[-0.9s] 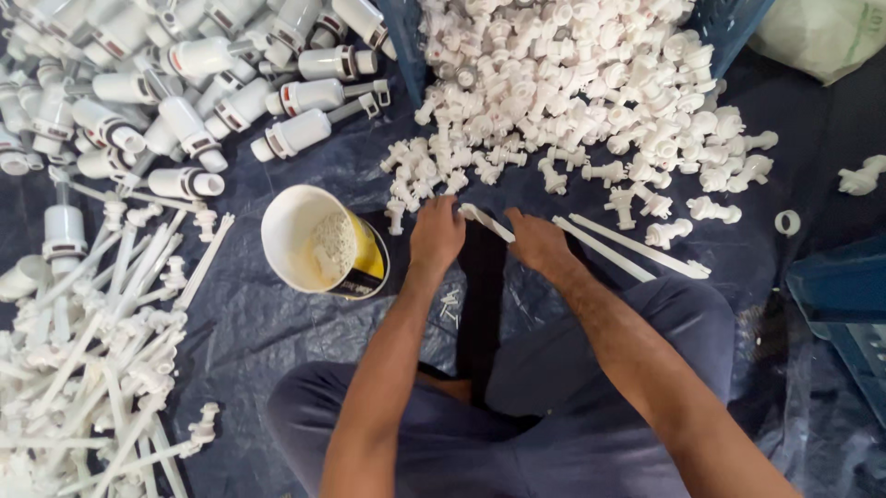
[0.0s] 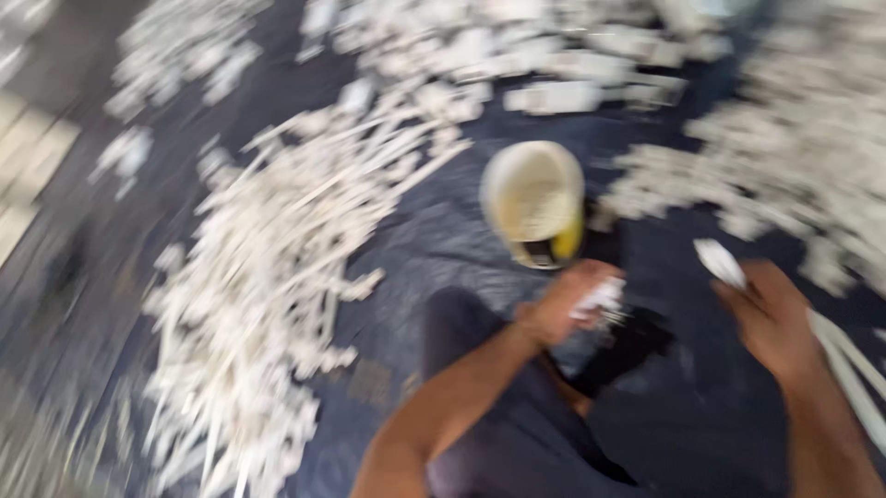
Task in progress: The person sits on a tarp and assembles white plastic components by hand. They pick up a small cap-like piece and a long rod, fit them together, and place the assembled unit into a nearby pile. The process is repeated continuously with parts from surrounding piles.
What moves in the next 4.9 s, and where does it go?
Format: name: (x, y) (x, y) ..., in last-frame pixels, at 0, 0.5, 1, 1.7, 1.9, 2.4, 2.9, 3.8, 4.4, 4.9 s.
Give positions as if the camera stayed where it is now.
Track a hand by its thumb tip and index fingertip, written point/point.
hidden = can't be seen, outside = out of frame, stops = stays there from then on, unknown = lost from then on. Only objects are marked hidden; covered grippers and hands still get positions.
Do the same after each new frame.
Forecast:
long white plastic rod: (725, 268) hidden hidden (755, 341) (749, 340) (673, 271) (672, 275) (686, 305) (675, 287) (673, 301)
white plastic cap fitting: (599, 297) hidden hidden (646, 326) (640, 329) (608, 287) (615, 284) (636, 309) (651, 317) (662, 298)
left hand: (605, 273)/(617, 276) (629, 263)/(641, 264) unknown

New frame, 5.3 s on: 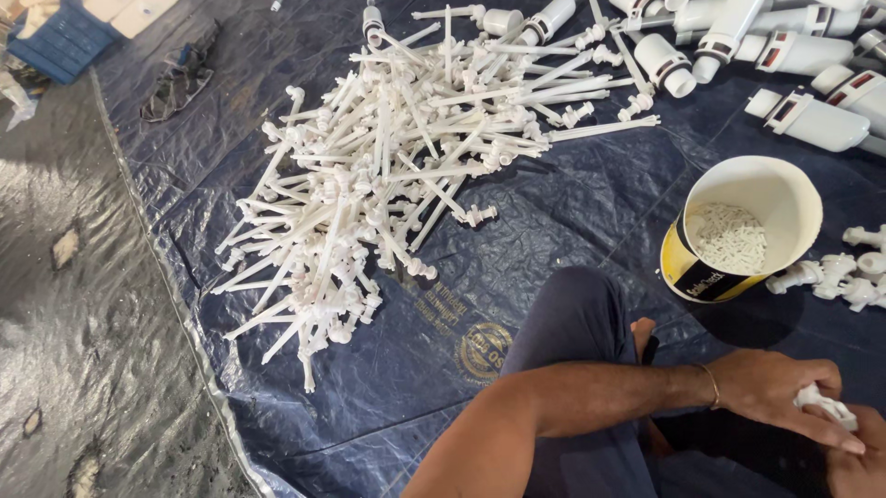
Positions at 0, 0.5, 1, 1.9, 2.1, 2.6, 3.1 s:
long white plastic rod: (844, 418) (856, 434) outside (444, 199) stops
white plastic cap fitting: (814, 401) (826, 399) outside (516, 203) stops
white plastic cap fitting: hidden hidden hidden outside (860, 411) (802, 381) hidden
left hand: (839, 445)/(826, 407) (848, 396)/(822, 370) (834, 363)/(800, 337) (827, 416)/(818, 391) (836, 437)/(857, 388) (837, 405)/(818, 386) (823, 443)/(829, 423)
right hand: (813, 412)/(814, 397) (846, 423)/(857, 415) outside outside outside outside outside

